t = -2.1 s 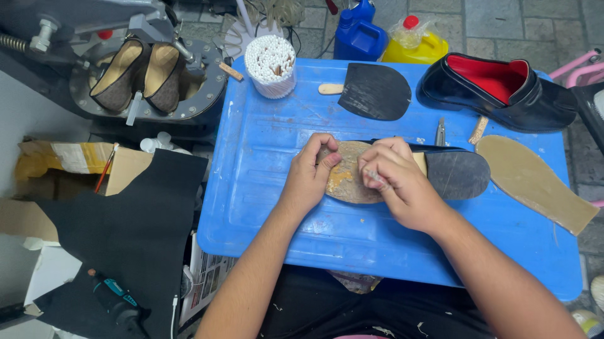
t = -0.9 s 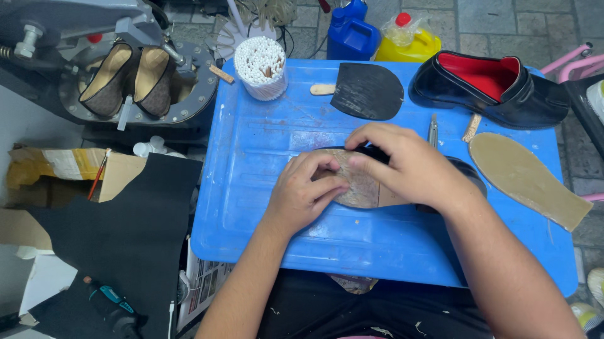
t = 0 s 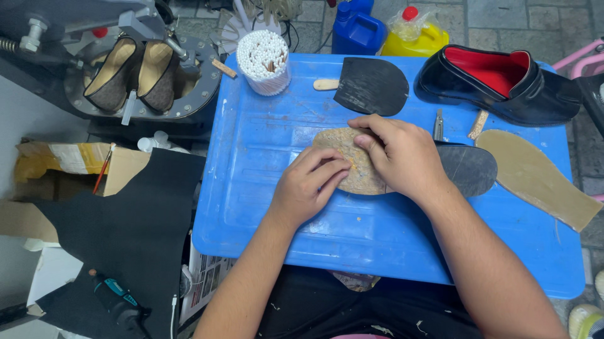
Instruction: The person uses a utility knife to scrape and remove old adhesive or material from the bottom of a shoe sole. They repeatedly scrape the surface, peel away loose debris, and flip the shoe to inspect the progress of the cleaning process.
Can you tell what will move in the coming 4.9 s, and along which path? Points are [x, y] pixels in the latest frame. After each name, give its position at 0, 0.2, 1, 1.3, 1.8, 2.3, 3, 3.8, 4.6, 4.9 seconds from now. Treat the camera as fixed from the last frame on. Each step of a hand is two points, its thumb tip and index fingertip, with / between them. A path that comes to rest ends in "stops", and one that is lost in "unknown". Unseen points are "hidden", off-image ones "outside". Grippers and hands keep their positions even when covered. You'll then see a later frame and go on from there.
left hand: [347, 175]/[347, 163] [349, 174]/[346, 164] [329, 161]/[327, 151] [329, 171]/[328, 162] [337, 179]/[330, 169] [331, 171]/[323, 167] [318, 155]/[315, 149] [330, 162]/[323, 154] [334, 158]/[326, 143] [331, 151]/[325, 150]
right hand: [356, 138]/[354, 123] [356, 139]/[353, 124] [362, 134]/[359, 122] [363, 136]/[360, 126] [364, 135]/[361, 126] [363, 140]/[363, 134] [369, 132]/[370, 125] [365, 136]/[365, 128] [368, 131]/[369, 124] [366, 167]/[368, 131]

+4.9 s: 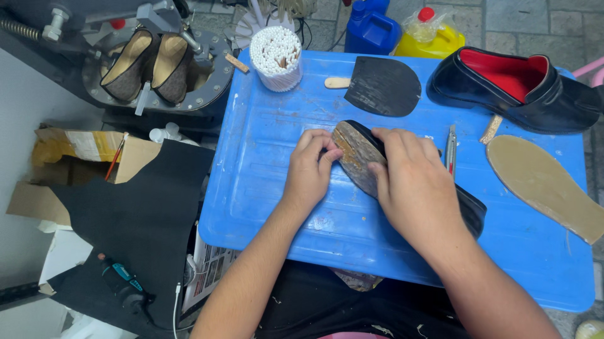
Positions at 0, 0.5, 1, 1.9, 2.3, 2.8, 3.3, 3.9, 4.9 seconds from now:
black loafer with worn tan sole: [404, 181] [402, 209] [395, 222] [386, 214] [385, 214] [379, 215] [375, 214] stops
left hand: [339, 151]/[333, 149] [352, 148]/[349, 142] [364, 155]/[363, 150] [357, 130]/[357, 140] [366, 147]/[366, 134] [363, 141]/[359, 138] [357, 130]/[354, 136] [364, 144]/[362, 134] [350, 129]/[349, 133]
right hand: [374, 168]/[378, 131] [367, 156]/[363, 120] [386, 149]/[371, 139] [390, 141]/[376, 125] [388, 141]/[373, 126] [385, 144]/[372, 131] stops

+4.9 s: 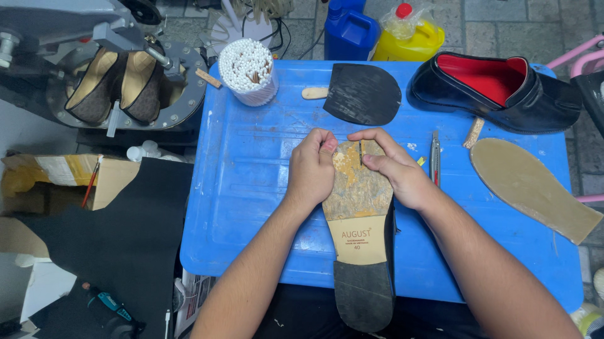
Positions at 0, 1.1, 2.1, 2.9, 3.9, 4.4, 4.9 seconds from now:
black loafer with worn tan sole: [361, 231] [364, 234] [362, 237] [358, 235] [359, 232] [347, 233] [343, 228]
left hand: [331, 141]/[331, 144] [335, 138]/[340, 144] [334, 146]/[333, 147] [339, 149]/[332, 150] [310, 135]/[311, 140] [315, 125]/[316, 133] [344, 147]/[341, 142]

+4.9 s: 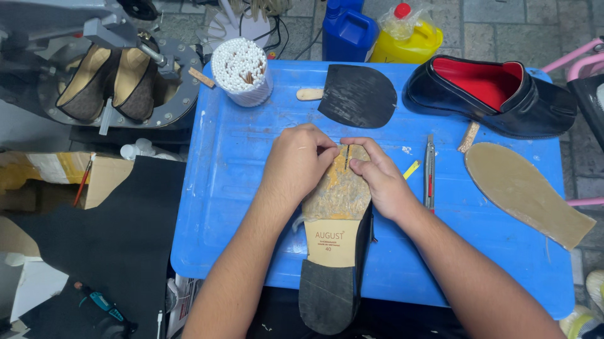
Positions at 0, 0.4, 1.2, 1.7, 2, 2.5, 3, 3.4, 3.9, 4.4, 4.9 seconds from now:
black loafer with worn tan sole: [335, 232] [332, 231] [333, 200] [312, 198] [326, 209] [342, 206] [331, 218] [330, 219] [325, 217] [336, 215] [335, 215]
left hand: [337, 150]/[334, 145] [338, 150]/[329, 146] [329, 200]/[319, 181] [290, 212]/[309, 164] [304, 216]/[333, 170] [349, 203]/[373, 163] [379, 200]/[388, 169] [383, 201]/[390, 171] [377, 201]/[387, 169] [390, 200]/[397, 168] [390, 200]/[398, 170]
right hand: [353, 162]/[340, 145] [353, 164]/[341, 146] [386, 148]/[379, 121] [394, 180]/[395, 158] [407, 196]/[412, 188] [406, 184]/[414, 180] [407, 188]/[417, 174] [402, 185]/[420, 179] [408, 193]/[435, 173] [419, 175]/[421, 162] [416, 174]/[419, 156]

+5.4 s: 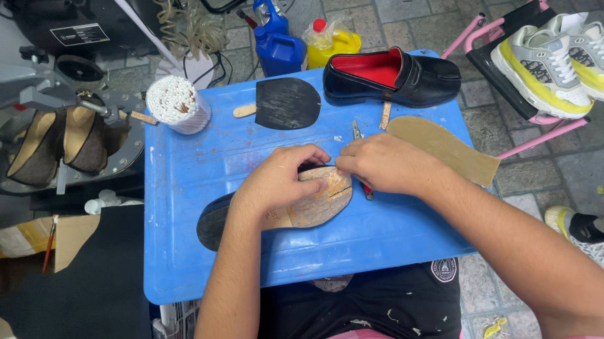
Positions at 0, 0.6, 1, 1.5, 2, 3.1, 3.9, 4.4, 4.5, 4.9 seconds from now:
black loafer with worn tan sole: [281, 209] [282, 209] [279, 208] [261, 209] [261, 206] [262, 210] [262, 211] [255, 213] stops
red and silver utility knife: [362, 169] [362, 169] [362, 169] [362, 169] [362, 169] [362, 169] [362, 169] [337, 156] [335, 164] [341, 154]
left hand: [324, 186]/[326, 160] [326, 184]/[341, 166] [324, 185]/[339, 164] [303, 181]/[316, 163] [302, 176]/[314, 158] [301, 176]/[303, 168] [307, 185]/[305, 168] [302, 205]/[312, 170] stops
right hand: [354, 179]/[347, 169] [355, 181]/[366, 184] [357, 179]/[365, 174] [323, 176]/[335, 173] [339, 183]/[342, 169] [323, 174]/[326, 168] [341, 177]/[343, 171] [358, 161]/[352, 153] [361, 169]/[349, 163] [336, 180]/[329, 174]

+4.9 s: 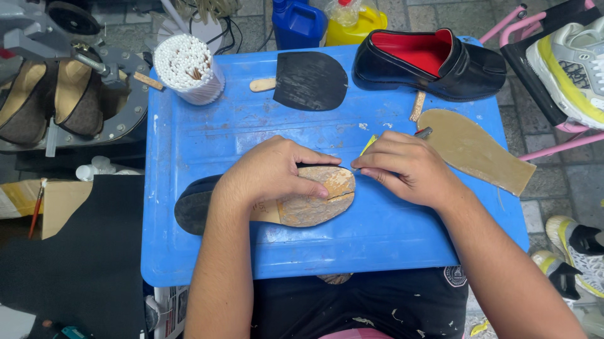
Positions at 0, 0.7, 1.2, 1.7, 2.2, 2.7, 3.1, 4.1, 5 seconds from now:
red and silver utility knife: [396, 150] [402, 151] [399, 153] [397, 155] [375, 147] [433, 179] [433, 179] [433, 179] [373, 167]
left hand: [325, 201]/[337, 164] [325, 200]/[337, 165] [325, 203]/[339, 168] [325, 202]/[339, 167] [328, 191]/[335, 161] [327, 178]/[331, 153] [326, 178]/[329, 153] [329, 169]/[332, 147] [328, 192]/[341, 159]
right hand: [364, 173]/[358, 166] [355, 182]/[355, 171] [357, 186]/[360, 177] [361, 179]/[359, 172] [369, 154]/[370, 142] [352, 173]/[355, 164] [352, 170]/[353, 159] [353, 173]/[347, 161] [375, 170]/[364, 164]

